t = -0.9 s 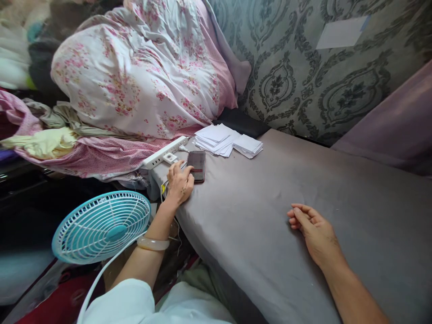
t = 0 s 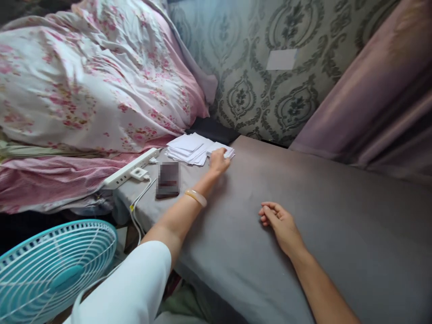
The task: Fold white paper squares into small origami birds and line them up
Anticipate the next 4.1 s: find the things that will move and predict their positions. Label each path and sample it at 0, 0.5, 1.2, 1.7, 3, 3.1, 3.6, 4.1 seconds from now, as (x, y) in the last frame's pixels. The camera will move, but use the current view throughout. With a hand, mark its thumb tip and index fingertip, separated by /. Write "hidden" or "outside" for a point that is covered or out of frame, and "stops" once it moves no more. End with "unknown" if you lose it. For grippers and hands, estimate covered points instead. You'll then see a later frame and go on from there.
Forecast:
white paper square: (223, 149) (224, 151) (223, 149) (232, 134) (278, 206) (278, 206) (279, 204) (275, 203)
left hand: (228, 157)/(230, 151) (229, 158)/(222, 152) (227, 155)/(220, 148) (225, 136)/(227, 136) (276, 197)/(276, 202) (275, 196)/(274, 203) (274, 198)/(270, 201) (263, 198)/(261, 194)
right hand: (263, 204)/(262, 206) (264, 204)/(261, 206) (262, 204)/(261, 206) (263, 204)/(262, 206) (278, 203)/(282, 201) (278, 202)/(281, 201) (286, 203)/(283, 204) (294, 219)/(282, 204)

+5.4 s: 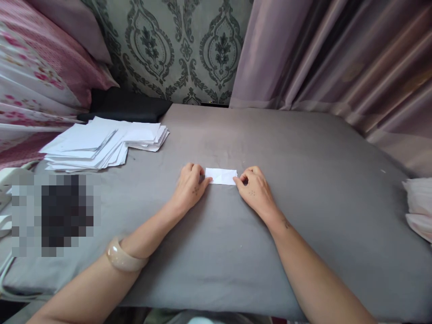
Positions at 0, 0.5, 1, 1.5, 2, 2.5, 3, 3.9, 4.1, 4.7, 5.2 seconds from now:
white paper square: (221, 176) (221, 177) (225, 176) (230, 168) (229, 174) (230, 177) (230, 175) (227, 176) (227, 176) (229, 176) (223, 176)
left hand: (209, 177)/(206, 174) (192, 186)/(211, 185) (218, 185)/(220, 179) (223, 169)/(222, 171) (223, 175)/(220, 175) (224, 181)/(221, 184) (223, 178)/(219, 181) (224, 185)/(227, 182) (225, 186)/(226, 181) (225, 184)/(224, 184) (216, 183)/(222, 183)
right hand: (236, 178)/(241, 184) (238, 180)/(229, 180) (237, 179)/(229, 178) (251, 166)/(248, 162) (236, 184)/(228, 181) (232, 180)/(234, 184) (233, 177)/(238, 184) (235, 178)/(229, 173) (235, 179)/(229, 173) (234, 177)/(231, 172) (233, 181)/(227, 180)

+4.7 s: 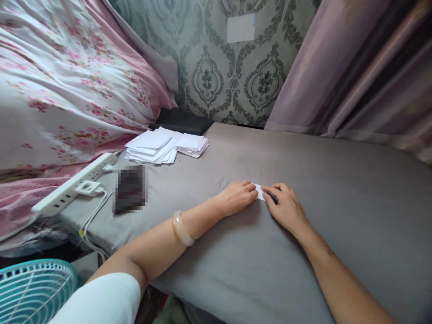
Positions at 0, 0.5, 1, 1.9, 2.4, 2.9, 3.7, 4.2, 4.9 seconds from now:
left hand: (255, 198)/(253, 198) (247, 195)/(252, 196) (251, 194)/(248, 196) (248, 191)/(244, 190) (244, 190)/(244, 191) (242, 192)/(247, 191) (253, 196)/(256, 196) (261, 189)/(259, 185) (262, 192)/(263, 183)
right hand: (265, 193)/(261, 188) (263, 197)/(257, 195) (262, 196)/(260, 199) (261, 194)/(265, 200) (265, 197)/(266, 199) (270, 198)/(267, 197) (265, 199)/(265, 201) (264, 196)/(267, 189) (278, 188)/(269, 190)

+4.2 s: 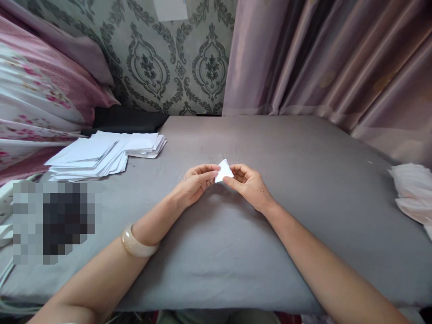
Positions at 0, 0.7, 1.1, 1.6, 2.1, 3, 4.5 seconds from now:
left hand: (220, 173)/(219, 170) (222, 176)/(223, 167) (222, 176)/(223, 167) (230, 185)/(227, 167) (224, 172)/(227, 171) (221, 171)/(221, 170) (229, 193)/(222, 194)
right hand: (223, 179)/(226, 172) (234, 168)/(228, 172) (232, 169)/(228, 170) (229, 175)/(231, 170) (227, 177)/(230, 172) (228, 175)/(235, 164) (238, 191)/(237, 195)

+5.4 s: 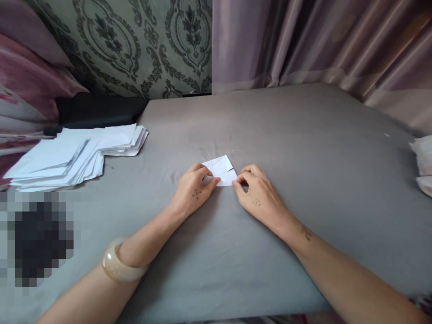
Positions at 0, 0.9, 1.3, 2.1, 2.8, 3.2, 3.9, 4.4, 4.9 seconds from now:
white paper square: (221, 171) (221, 172) (216, 172) (223, 166) (227, 164) (232, 165) (232, 166) stops
left hand: (217, 179)/(212, 182) (217, 179)/(211, 181) (215, 187)/(214, 184) (213, 177)/(216, 175) (216, 169)/(215, 157) (223, 177)/(229, 178) (219, 184)/(233, 183) (232, 197)/(240, 186) (233, 194)/(237, 187)
right hand: (237, 182)/(237, 188) (243, 172)/(239, 169) (231, 184)/(223, 188) (232, 183)/(224, 183) (232, 183)/(224, 179) (233, 183)/(228, 185) (240, 179)/(243, 185) (246, 175)/(245, 180) (242, 173)/(243, 171)

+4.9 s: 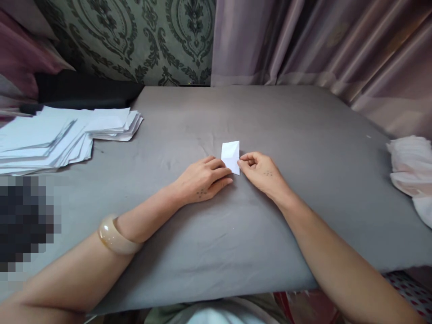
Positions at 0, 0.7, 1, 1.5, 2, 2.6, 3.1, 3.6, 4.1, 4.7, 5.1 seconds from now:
white paper square: (231, 157) (220, 153) (221, 156) (221, 154) (222, 154) (226, 154) (226, 156) (227, 156) (219, 149) (224, 158) (225, 158)
left hand: (231, 182)/(234, 176) (216, 166)/(222, 166) (221, 171)/(219, 174) (222, 165)/(220, 160) (210, 161)/(219, 156) (222, 168)/(226, 167) (220, 172)/(228, 170) (231, 184)/(238, 172) (219, 160)/(214, 140) (223, 171)/(219, 176) (220, 165)/(221, 155)
right hand: (239, 162)/(239, 161) (237, 165)/(230, 168) (235, 171)/(235, 173) (236, 168)/(235, 170) (236, 171)/(224, 171) (238, 174)/(223, 173) (241, 167)/(241, 165) (246, 165)/(242, 165) (239, 163)/(232, 164) (239, 171)/(237, 174) (238, 169)/(236, 169)

